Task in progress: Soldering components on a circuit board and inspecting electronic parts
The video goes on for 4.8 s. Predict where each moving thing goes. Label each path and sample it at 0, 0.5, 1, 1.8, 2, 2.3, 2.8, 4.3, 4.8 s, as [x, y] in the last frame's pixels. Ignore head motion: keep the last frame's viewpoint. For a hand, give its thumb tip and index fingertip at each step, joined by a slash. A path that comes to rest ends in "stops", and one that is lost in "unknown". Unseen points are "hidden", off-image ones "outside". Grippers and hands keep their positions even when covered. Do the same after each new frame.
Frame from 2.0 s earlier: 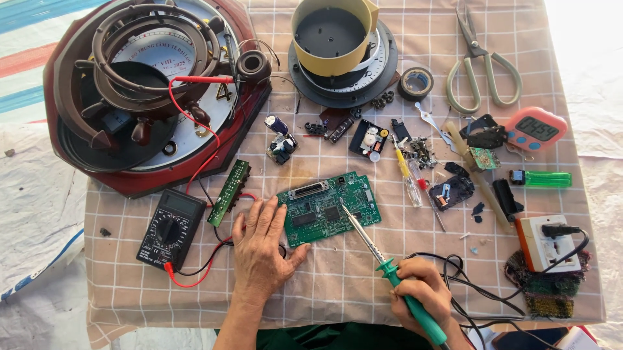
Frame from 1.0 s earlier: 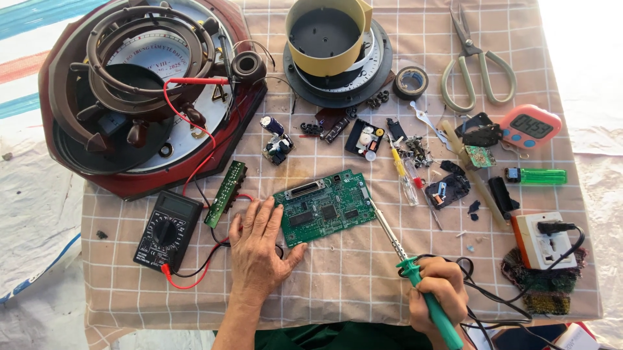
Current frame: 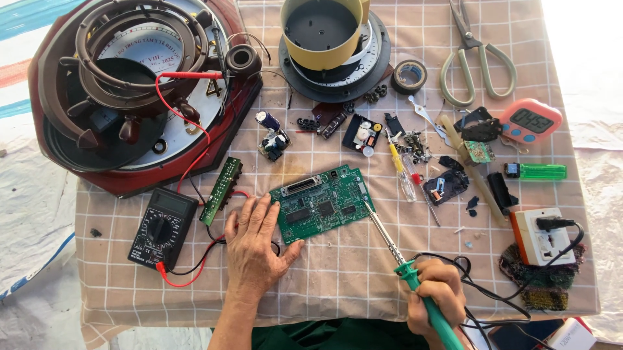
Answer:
green-handled soldering iron: [410, 275] [408, 281] [400, 286] [408, 279] [409, 278] [396, 255] [375, 245] [366, 267] [370, 271]
right hand: [414, 291]/[419, 294] [417, 300]/[422, 301] [405, 302]/[408, 303] [418, 292]/[422, 296] [418, 292]/[423, 295] [402, 266]/[406, 271] [379, 257]/[379, 259] [371, 278]/[371, 284] [376, 279]/[377, 287]

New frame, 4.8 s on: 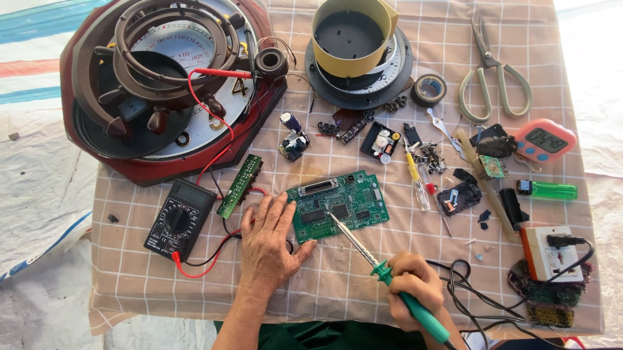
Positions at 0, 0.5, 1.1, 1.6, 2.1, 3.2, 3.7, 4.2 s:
green-handled soldering iron: [386, 275] [383, 275] [386, 272] [379, 265] [363, 251] [367, 251] [373, 251] [373, 251]
right hand: [391, 283]/[392, 291] [391, 285]/[391, 291] [397, 290]/[395, 284] [384, 281]/[387, 276] [381, 298]/[371, 264] [392, 283]/[383, 283] [398, 282]/[391, 283] [398, 285]/[391, 283]

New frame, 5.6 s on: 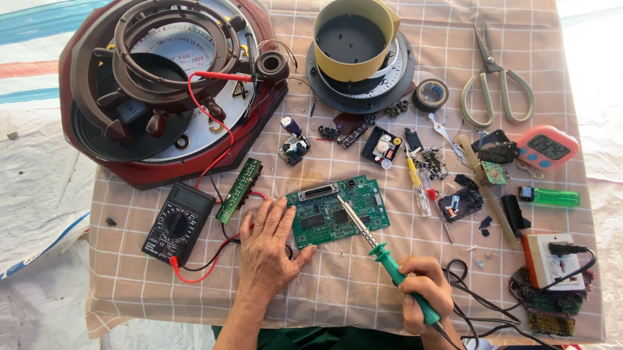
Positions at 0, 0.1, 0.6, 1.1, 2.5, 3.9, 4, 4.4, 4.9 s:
green-handled soldering iron: [384, 256] [383, 255] [395, 257] [396, 255] [397, 253] [408, 266] stops
right hand: [409, 294]/[401, 292] [410, 294]/[401, 291] [420, 295]/[414, 295] [422, 292]/[414, 291] [419, 291]/[409, 288] [443, 302]/[430, 304] [444, 302]/[430, 305] [447, 306]/[432, 306] [444, 308]/[428, 308]

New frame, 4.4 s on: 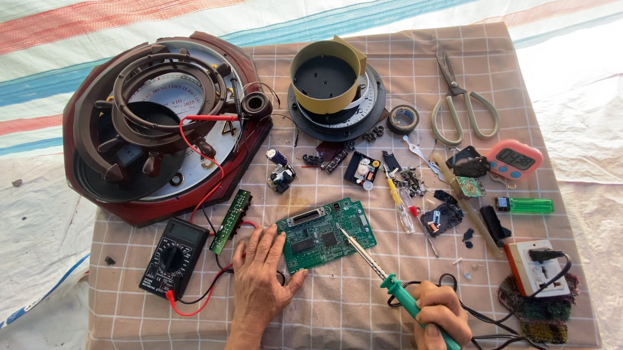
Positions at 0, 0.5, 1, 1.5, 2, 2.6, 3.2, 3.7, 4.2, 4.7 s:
green-handled soldering iron: [394, 286] [392, 286] [390, 289] [390, 287] [389, 287] [384, 285] [372, 278] [372, 277] [373, 288] [372, 289]
right hand: [430, 320]/[419, 321] [426, 322]/[413, 324] [420, 323]/[409, 327] [422, 321]/[410, 327] [423, 323]/[413, 327] [415, 319]/[406, 322] [403, 315]/[393, 311] [400, 314]/[391, 311] [407, 321]/[396, 321] [408, 324]/[398, 322]

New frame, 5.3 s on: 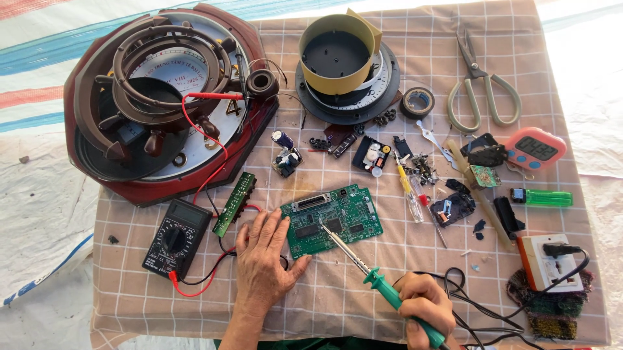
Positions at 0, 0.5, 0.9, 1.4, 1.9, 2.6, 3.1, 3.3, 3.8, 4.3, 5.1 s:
green-handled soldering iron: [377, 280] [382, 283] [377, 284] [370, 288] [372, 287] [377, 297] [372, 289] [372, 288] [372, 287] stops
right hand: [412, 318]/[399, 316] [420, 318]/[407, 316] [411, 322]/[399, 318] [397, 332]/[389, 325] [402, 326]/[391, 322] [413, 328]/[401, 326] [408, 323]/[395, 319] [409, 323]/[395, 318] [411, 321]/[396, 317] [406, 322]/[393, 317] [410, 315]/[393, 311]

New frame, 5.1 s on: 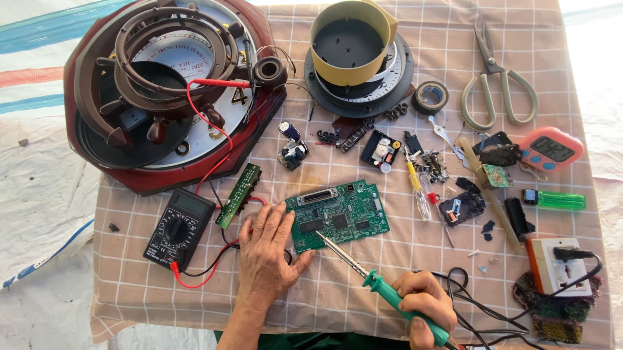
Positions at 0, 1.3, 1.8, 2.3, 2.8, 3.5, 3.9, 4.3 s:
green-handled soldering iron: [377, 283] [369, 283] [368, 285] [388, 268] [375, 266] [424, 233] [466, 179] [465, 190]
right hand: [418, 317]/[400, 312] [409, 315]/[394, 311] [410, 320]/[392, 309] [423, 302]/[412, 291] [398, 291]/[393, 292] [450, 264]/[444, 259] [491, 220]/[481, 204] [469, 247]/[458, 217]

